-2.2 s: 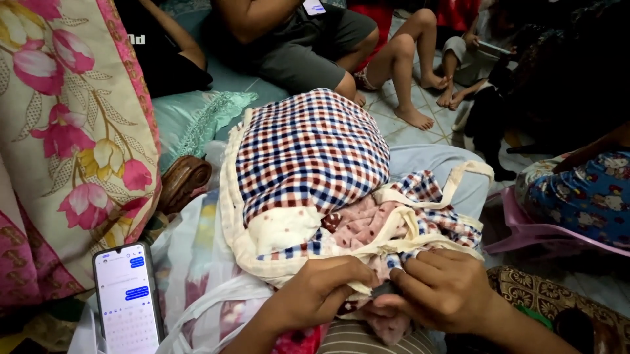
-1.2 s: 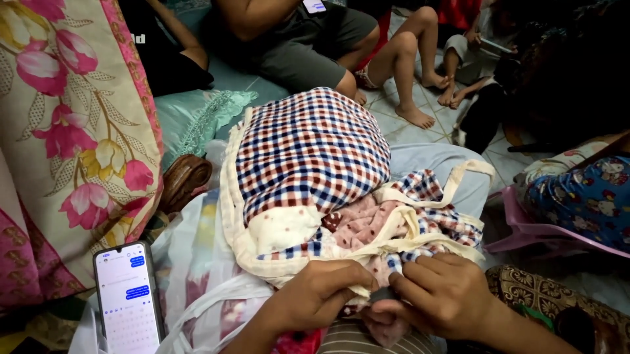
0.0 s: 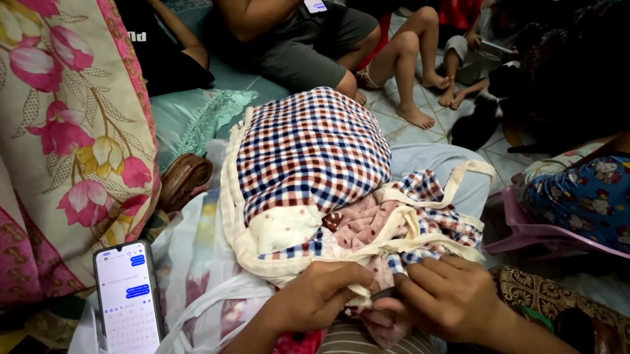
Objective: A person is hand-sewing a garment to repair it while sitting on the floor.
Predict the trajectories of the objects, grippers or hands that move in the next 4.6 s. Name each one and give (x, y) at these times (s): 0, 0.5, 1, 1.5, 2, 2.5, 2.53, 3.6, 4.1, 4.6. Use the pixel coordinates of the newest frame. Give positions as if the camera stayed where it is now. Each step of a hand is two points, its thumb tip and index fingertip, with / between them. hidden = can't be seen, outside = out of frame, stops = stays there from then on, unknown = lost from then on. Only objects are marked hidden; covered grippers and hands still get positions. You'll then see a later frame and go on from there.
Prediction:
plaid and pink dotted garment with cream trim: (364, 235) (364, 234) (363, 235) (363, 234) (364, 234) (364, 234) (364, 234) (366, 235) (336, 241) (390, 229)
left hand: (346, 295)/(370, 282) (345, 297)/(373, 281) (343, 295)/(371, 279) (348, 298)/(372, 282) (349, 296)/(372, 281) (349, 298)/(373, 280) (349, 297)/(373, 280) (354, 292)/(374, 284) (376, 281)/(379, 269) (339, 325)/(356, 280)
right hand: (380, 298)/(400, 280) (375, 303)/(394, 279) (374, 304)/(392, 281) (376, 298)/(395, 281) (384, 296)/(395, 281) (377, 300)/(400, 284) (376, 300)/(400, 285) (419, 273)/(402, 256) unknown

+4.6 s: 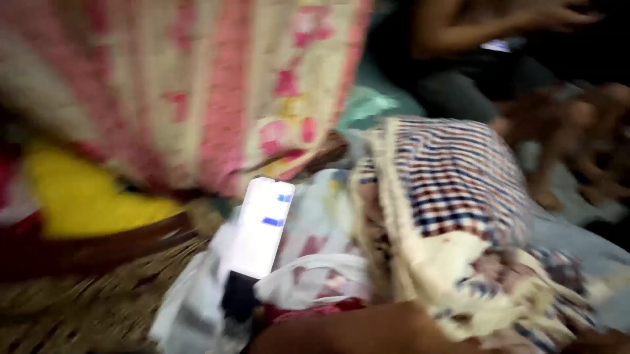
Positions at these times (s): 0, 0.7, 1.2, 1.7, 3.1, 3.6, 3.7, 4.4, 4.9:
plaid and pink dotted garment with cream trim: (492, 280) (498, 268) (500, 268) (499, 267) (478, 266) stops
small black thread snips: hidden (521, 304) (523, 313) (534, 329) (500, 322) stops
left hand: (443, 348)/(469, 314) (495, 310)/(491, 291) (482, 299)/(503, 289) (497, 305)/(507, 275) (483, 329)/(513, 311) (486, 330)/(513, 312) (485, 333)/(514, 313) (488, 332)/(516, 302) (489, 333)/(518, 300)
right hand: outside (493, 307)/(484, 307) (492, 311)/(480, 306) (501, 324)/(497, 328) (504, 333)/(505, 325) (503, 334)/(511, 330) (505, 333)/(514, 334) (501, 325)/(506, 325) (497, 326)/(502, 324)

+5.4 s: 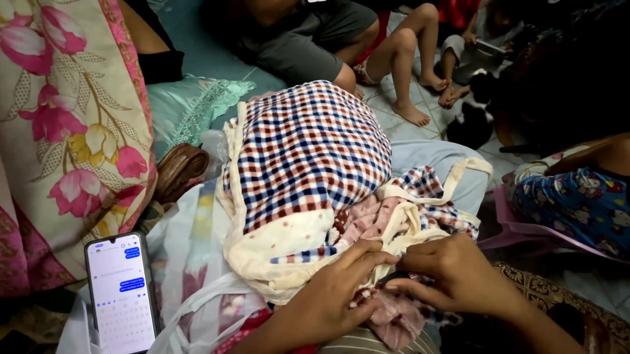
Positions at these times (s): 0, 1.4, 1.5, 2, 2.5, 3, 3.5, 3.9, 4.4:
small black thread snips: (394, 277) (391, 279) (392, 278) hidden hidden hidden hidden (401, 271) (409, 289)
left hand: (377, 304)/(394, 259) (376, 302)/(394, 249) (379, 299)/(394, 250) (375, 304)/(394, 255) (371, 308)/(396, 254) (374, 305)/(394, 251) (374, 305)/(395, 252) (380, 292)/(379, 233) (352, 265)/(341, 246)
right hand: (394, 286)/(408, 279) (391, 287)/(398, 277) (392, 284)/(399, 275) (388, 285)/(399, 281) (390, 287)/(398, 280) (391, 287)/(401, 282) (390, 286)/(396, 277) (388, 291)/(385, 260) (388, 307)/(372, 290)

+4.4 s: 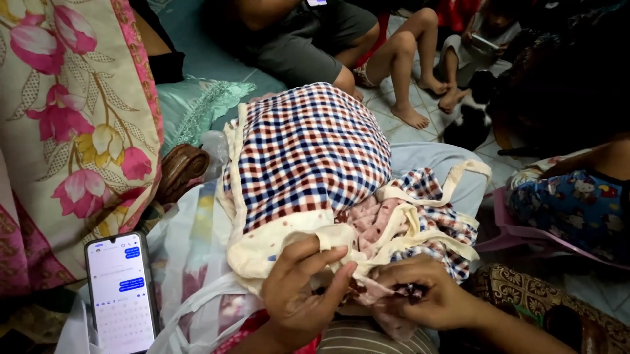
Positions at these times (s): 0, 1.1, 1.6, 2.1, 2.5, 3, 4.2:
plaid and pink dotted garment with cream trim: (360, 241) (375, 242) (373, 249) (370, 247) stops
small black thread snips: (408, 291) hidden hidden hidden hidden (422, 275) (377, 288)
left hand: (352, 268)/(340, 249) (381, 291)/(383, 284) (366, 307)/(383, 293) (369, 308)/(360, 304) (354, 280)/(353, 285) (358, 283)/(355, 280) (344, 264)/(348, 268)
right hand: (388, 310)/(372, 292) (394, 302)/(396, 302) (404, 296)/(397, 281) (402, 294)/(399, 285) (407, 286)/(401, 270) (412, 286)/(398, 257) (384, 277)/(356, 291)

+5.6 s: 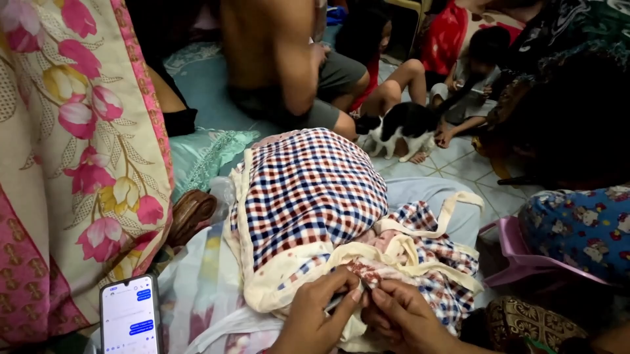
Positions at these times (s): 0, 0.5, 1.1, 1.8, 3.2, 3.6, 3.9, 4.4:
small black thread snips: (374, 293) (398, 284) (412, 274) hidden hidden hidden hidden (415, 279)
left hand: (355, 294)/(357, 296) (361, 306)/(363, 295) (357, 301)/(357, 298) (357, 305)/(358, 300) (359, 305)/(361, 294) (358, 305)/(359, 296) (360, 307)/(363, 297) (364, 315)/(367, 308)
right hand: (379, 293)/(368, 304) (373, 293)/(375, 284) (409, 270)/(402, 293) (382, 288)/(388, 317) (389, 290)/(396, 310) (389, 289)/(400, 309) (388, 288)/(395, 309) (390, 297)/(396, 279)

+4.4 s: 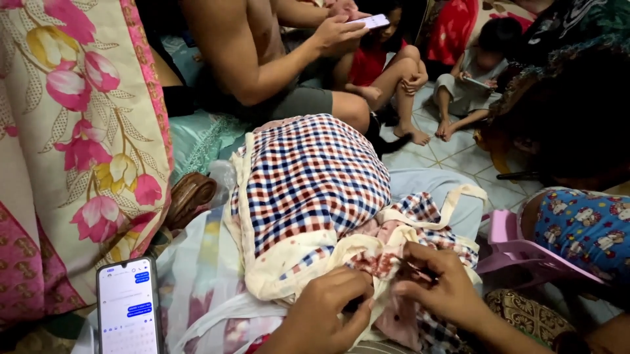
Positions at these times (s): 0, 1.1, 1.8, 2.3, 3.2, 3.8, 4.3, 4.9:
right hand: (392, 290)/(397, 272) (401, 278)/(410, 307) (400, 277)/(405, 300) (395, 278)/(404, 298) (423, 279)/(407, 287) (400, 278)/(405, 297) (391, 285)/(390, 294) (389, 273)/(403, 276)

